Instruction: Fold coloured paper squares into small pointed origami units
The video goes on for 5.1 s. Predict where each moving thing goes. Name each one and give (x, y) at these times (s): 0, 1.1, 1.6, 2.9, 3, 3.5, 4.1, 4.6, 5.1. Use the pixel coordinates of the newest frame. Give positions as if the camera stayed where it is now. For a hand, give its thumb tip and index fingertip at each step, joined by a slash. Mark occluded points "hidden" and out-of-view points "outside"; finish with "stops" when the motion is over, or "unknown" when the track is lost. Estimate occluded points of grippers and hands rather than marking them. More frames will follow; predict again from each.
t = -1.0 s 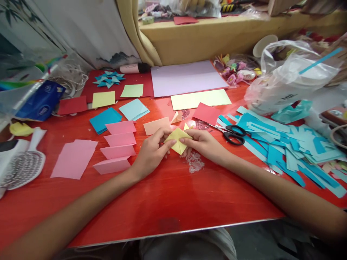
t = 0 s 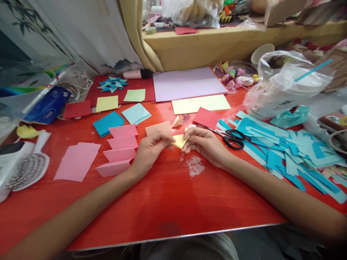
yellow origami paper: (179, 141) (176, 150) (180, 144) (178, 140) (178, 140) (178, 140) (179, 139) (178, 142) (176, 145)
left hand: (171, 140)/(175, 141) (176, 143)/(172, 145) (178, 145)/(171, 149) (174, 140)/(175, 137) (173, 141)/(175, 139) (173, 141)/(175, 140) (174, 142)/(177, 142) (175, 144)/(175, 144) (175, 146)/(176, 135)
right hand: (187, 137)/(186, 139) (178, 147)/(179, 151) (180, 143)/(182, 148) (184, 139)/(185, 136) (184, 139)/(185, 137) (184, 140)/(182, 141) (185, 140)/(182, 140) (180, 140)/(179, 145) (181, 142)/(180, 146)

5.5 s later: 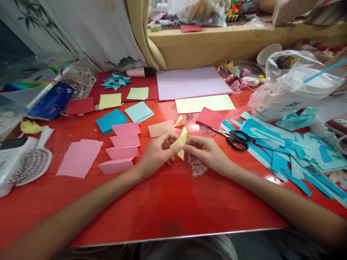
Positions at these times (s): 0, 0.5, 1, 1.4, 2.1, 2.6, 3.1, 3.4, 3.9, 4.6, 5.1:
left hand: (183, 145)/(180, 145) (175, 139)/(176, 136) (182, 150)/(192, 140) (179, 142)/(180, 140) (179, 141)/(178, 143) (177, 141)/(181, 140) (174, 137)/(172, 148) (179, 141)/(180, 146) (178, 139)/(180, 146) (178, 140)/(176, 151) (176, 141)/(178, 149)
right hand: (182, 146)/(184, 153) (183, 146)/(182, 153) (185, 146)/(185, 153) (178, 151)/(176, 145) (183, 147)/(177, 150) (182, 145)/(181, 153) (184, 141)/(185, 149) (180, 148)/(181, 154) (179, 148)/(185, 160) (182, 147)/(188, 159) (184, 144)/(188, 156)

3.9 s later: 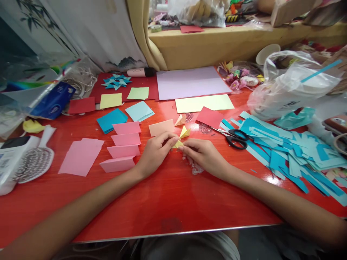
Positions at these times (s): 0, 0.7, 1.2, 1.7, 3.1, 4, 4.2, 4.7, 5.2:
yellow origami paper: (178, 144) (177, 146) (179, 141) (180, 144) (190, 147) (197, 129) stops
peach paper square: (162, 127) (162, 127) (162, 127) (162, 127) (162, 127) (162, 128) (166, 134) (168, 139) (168, 136)
left hand: (178, 138)/(180, 145) (178, 139)/(176, 150) (176, 140)/(178, 148) (185, 148)/(181, 146) (176, 141)/(173, 153) (171, 143)/(174, 124) (171, 143)/(172, 127) (177, 146)/(171, 130) (171, 134)/(173, 136)
right hand: (179, 147)/(185, 158) (182, 145)/(188, 157) (184, 142)/(188, 154) (189, 146)/(188, 151) (195, 132)/(204, 144) unknown

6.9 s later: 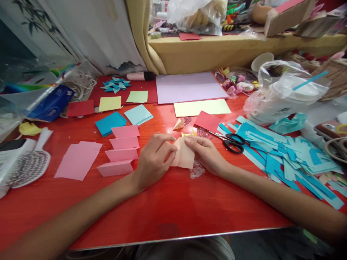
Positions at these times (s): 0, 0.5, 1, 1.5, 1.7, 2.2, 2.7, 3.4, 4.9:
peach paper square: (182, 153) (185, 155) (187, 156) (188, 156) (188, 156) (188, 155) (189, 156) (185, 161) (185, 154)
left hand: (172, 150)/(176, 151) (178, 155)/(183, 155) (180, 157)/(184, 160) (180, 157)/(184, 160) (180, 157)/(184, 160) (181, 159)/(184, 162) (179, 157)/(182, 156) (176, 149)/(178, 142) (172, 142)/(171, 149)
right hand: (185, 140)/(180, 144) (186, 140)/(183, 148) (186, 140)/(183, 148) (186, 140)/(183, 148) (186, 141)/(184, 149) (187, 140)/(184, 148) (184, 146)/(178, 133) (180, 154)/(176, 131) (187, 141)/(180, 141)

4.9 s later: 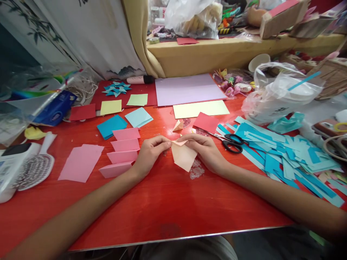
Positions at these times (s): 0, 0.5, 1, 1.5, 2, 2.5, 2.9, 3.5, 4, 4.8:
peach paper square: (184, 155) (185, 155) (182, 151) (183, 152) (182, 157) (181, 156) (181, 156) (182, 157) (183, 157) (182, 161)
left hand: (171, 143)/(170, 151) (174, 140)/(170, 153) (174, 141)/(174, 141) (173, 143)/(176, 137) (172, 144)/(170, 140) (173, 142)/(176, 141) stops
right hand: (186, 142)/(179, 142) (186, 142)/(180, 141) (184, 140)/(179, 147) (184, 141)/(177, 140) (186, 144)/(176, 143) (187, 145)/(177, 142) (187, 145)/(177, 142) (188, 147)/(177, 145) (188, 144)/(178, 144) (181, 147)/(185, 157)

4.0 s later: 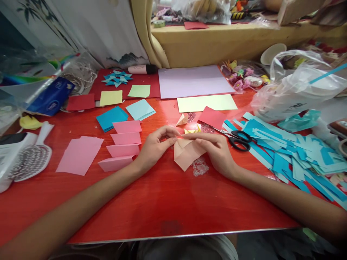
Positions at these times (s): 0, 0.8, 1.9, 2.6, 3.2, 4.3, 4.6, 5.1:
peach paper square: (187, 153) (186, 157) (184, 152) (185, 144) (188, 147) (186, 138) (186, 129) (186, 133)
left hand: (178, 138)/(179, 137) (176, 137)/(179, 134) (177, 135)/(172, 143) (181, 139)/(175, 144) (179, 139)/(174, 148) (178, 134)/(178, 137) (182, 139)/(178, 138) (182, 146)/(187, 140)
right hand: (193, 139)/(183, 138) (186, 142)/(189, 153) (190, 134)/(191, 142) (185, 144)/(181, 130) (192, 137)/(183, 133) (191, 134)/(186, 121) (186, 140)/(186, 146) (192, 135)/(189, 133)

